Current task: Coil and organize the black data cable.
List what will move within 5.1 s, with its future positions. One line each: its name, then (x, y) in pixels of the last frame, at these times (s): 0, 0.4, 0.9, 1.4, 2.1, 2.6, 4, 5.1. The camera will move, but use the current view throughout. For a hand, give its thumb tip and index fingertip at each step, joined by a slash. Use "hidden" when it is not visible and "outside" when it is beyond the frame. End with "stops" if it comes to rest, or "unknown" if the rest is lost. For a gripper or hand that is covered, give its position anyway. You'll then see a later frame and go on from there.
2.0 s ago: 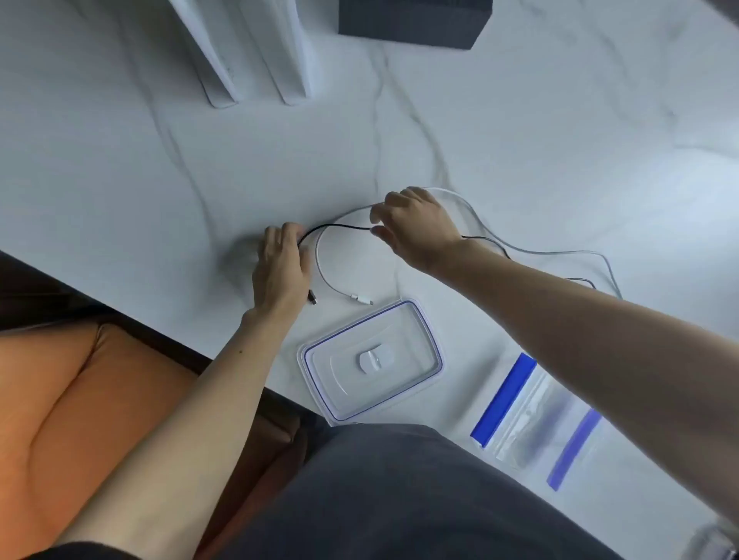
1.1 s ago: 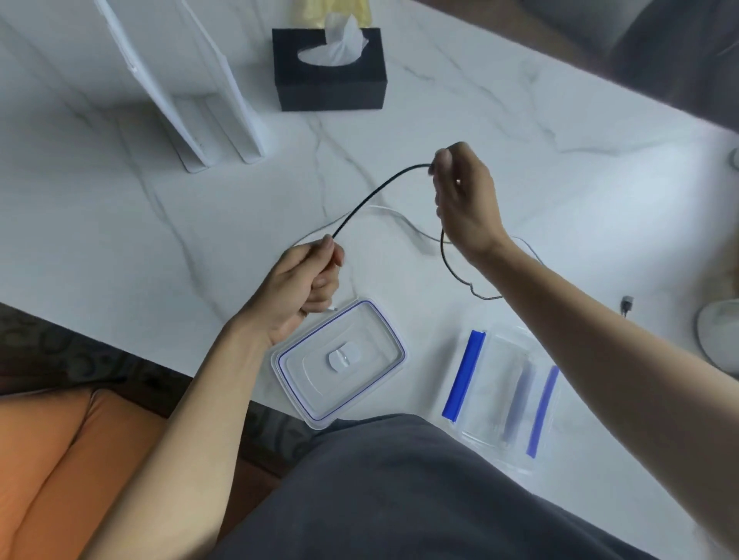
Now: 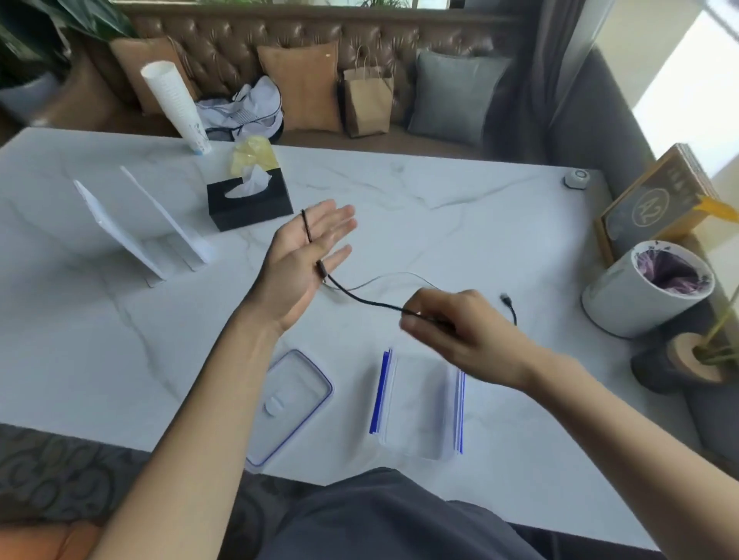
black data cable: (387, 306) (355, 203) (346, 223) (338, 239) (338, 215) (327, 216) (302, 163) (365, 215)
left hand: (334, 232)/(339, 206) (341, 228)/(387, 228) (366, 208)/(400, 169) (339, 196)/(351, 175) (358, 192)/(398, 157) (335, 180)/(333, 152) (323, 153)/(322, 118) (397, 219)/(423, 230)
right hand: (404, 319)/(414, 330) (367, 182)/(370, 198) (357, 210)/(356, 219) (375, 238)/(379, 246) (358, 206)/(356, 221) (366, 230)/(377, 240) (360, 232)/(368, 254) (351, 133)/(365, 165)

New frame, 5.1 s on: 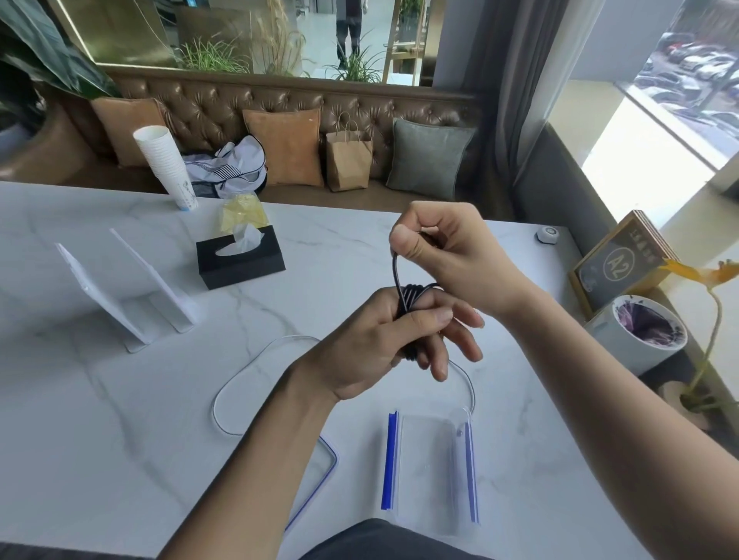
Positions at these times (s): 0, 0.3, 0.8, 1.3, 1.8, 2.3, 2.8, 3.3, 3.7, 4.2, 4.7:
black data cable: (410, 303) (391, 284) (348, 287) (357, 296) (392, 308) (399, 311) (410, 310) (423, 304) (418, 301) (415, 298) (410, 290)
left hand: (444, 308)/(475, 321) (422, 279)/(455, 287) (324, 230)/(364, 272) (345, 246)/(388, 253) (369, 236)/(454, 286) (385, 240)/(430, 316) (405, 241)/(435, 311) (405, 268)/(413, 302) (399, 282)/(414, 273) (400, 278)/(406, 244) (375, 275)/(384, 238)
right hand: (393, 226)/(404, 254) (401, 248)/(415, 278) (388, 305)/(371, 314) (405, 299)/(402, 300) (393, 275)/(402, 287) (391, 282)/(405, 288) (399, 282)/(416, 289) (412, 261)/(430, 274) (416, 254)/(432, 276) (414, 254)/(409, 264) (415, 271)/(406, 260)

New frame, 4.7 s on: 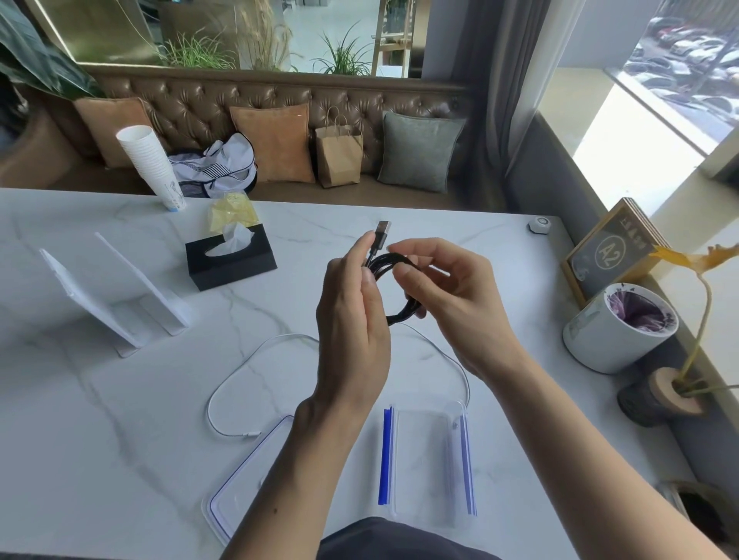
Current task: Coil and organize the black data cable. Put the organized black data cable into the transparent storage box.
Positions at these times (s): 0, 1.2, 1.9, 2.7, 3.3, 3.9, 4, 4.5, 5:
black data cable: (395, 286) (398, 295) (409, 296) (428, 309) (432, 339) (429, 412) (427, 421) (422, 427) (417, 424)
left hand: (358, 272)/(367, 234) (368, 263)/(391, 295) (389, 276)/(412, 282) (410, 291)/(404, 323) (420, 326)/(420, 346) (410, 414)/(414, 409) (409, 427)/(416, 420) (413, 447)/(421, 432) (416, 437)/(408, 418)
right hand: (399, 266)/(390, 255) (411, 285)/(402, 260) (431, 266)/(423, 263) (454, 256)/(447, 258) (452, 329)/(466, 306) (446, 406)/(456, 391) (443, 414)/(452, 398) (440, 433)/(436, 409) (436, 434)/(431, 409)

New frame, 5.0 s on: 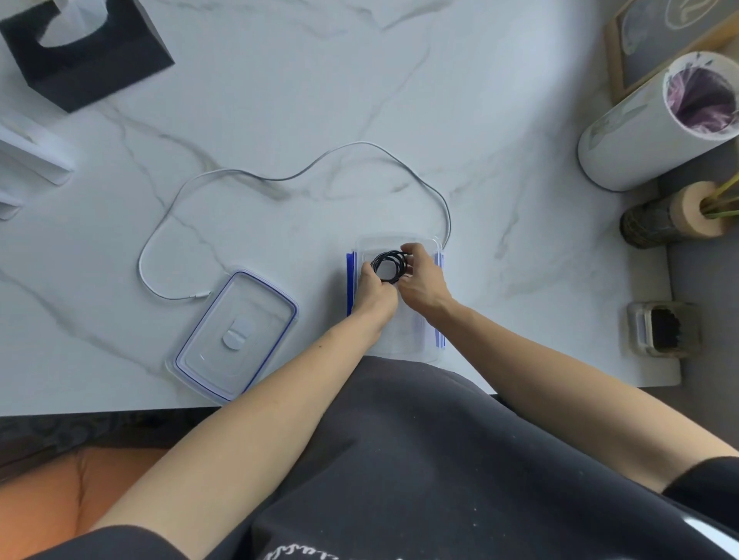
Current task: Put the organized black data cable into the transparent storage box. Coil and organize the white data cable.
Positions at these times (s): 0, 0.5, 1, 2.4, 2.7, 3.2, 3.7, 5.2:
white data cable: (289, 178) (289, 178) (289, 178) (297, 183) (298, 181) (289, 171) (227, 185) (297, 210)
left hand: (385, 286)/(378, 264) (388, 271)/(364, 252) (385, 266)/(378, 249) (445, 235)/(436, 225) (445, 201)/(438, 208) (441, 136)/(443, 148) (376, 90)/(405, 110) unknown
right hand: (409, 280)/(404, 252) (408, 275)/(404, 247) (432, 251)/(419, 236) (463, 193)/(456, 196) (466, 177)/(463, 184) (458, 142)/(452, 146) (363, 101)/(366, 140) outside/(7, 179)

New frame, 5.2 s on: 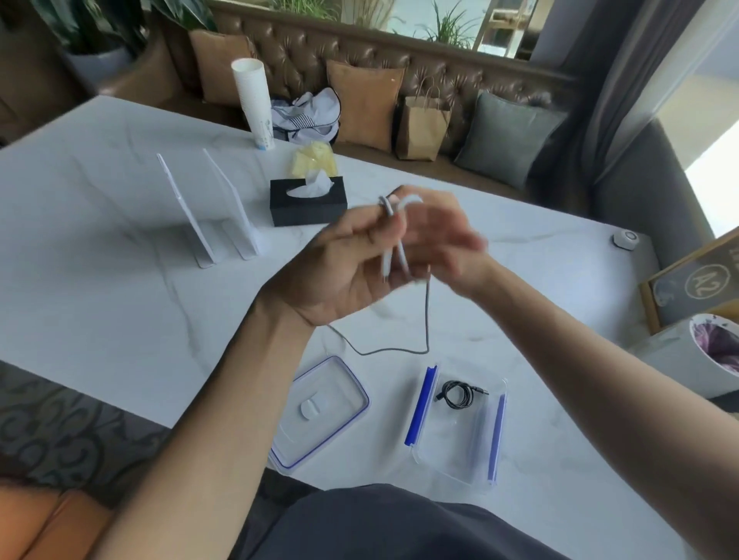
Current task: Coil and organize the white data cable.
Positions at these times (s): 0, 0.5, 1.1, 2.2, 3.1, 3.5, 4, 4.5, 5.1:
white data cable: (425, 312) (408, 185) (414, 137) (352, 150) (361, 143) (361, 138) stops
left hand: (414, 217)/(465, 224) (380, 92)/(384, 76) (428, 119)/(444, 186) (315, 79)/(313, 95) (350, 113)/(350, 138) (364, 109)/(352, 123) (373, 116)/(363, 132) (374, 126)/(365, 139) (390, 128)/(366, 137)
right hand: (389, 219)/(390, 234) (417, 198)/(422, 210) (447, 91)/(454, 108) (416, 164)/(415, 170) (438, 128)/(430, 137) (441, 128)/(433, 138) (441, 131)/(432, 140) (445, 131)/(435, 139) (446, 136)/(436, 145)

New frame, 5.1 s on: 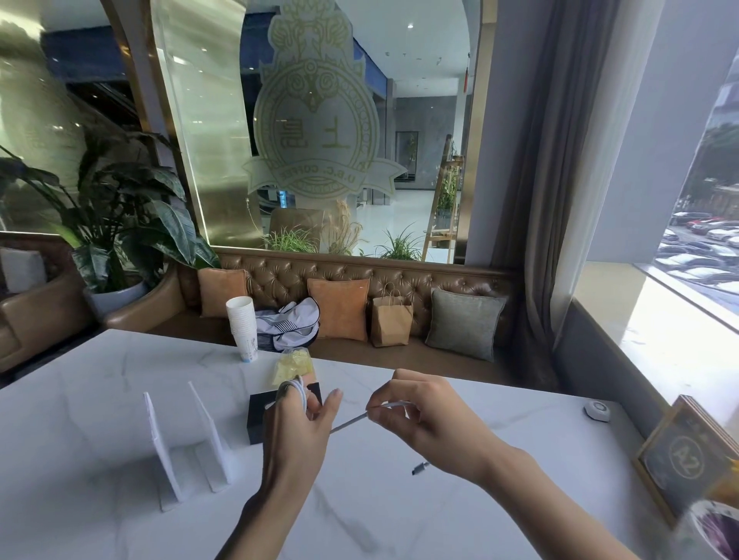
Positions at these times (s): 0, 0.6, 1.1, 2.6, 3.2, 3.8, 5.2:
white data cable: (314, 404) (313, 405) (308, 402) (328, 401) (335, 402) (381, 436) (415, 415)
left hand: (336, 388)/(317, 398) (354, 394)/(316, 406) (329, 399)/(327, 409) (362, 393)/(353, 397) (363, 389)/(367, 387) (382, 397)/(415, 422) (413, 384)/(384, 444)
right hand: (373, 407)/(367, 413) (374, 411)/(369, 415) (382, 404)/(377, 411) (411, 415)/(404, 423) (404, 414)/(397, 423) (396, 388)/(393, 395) (395, 378)/(407, 403)

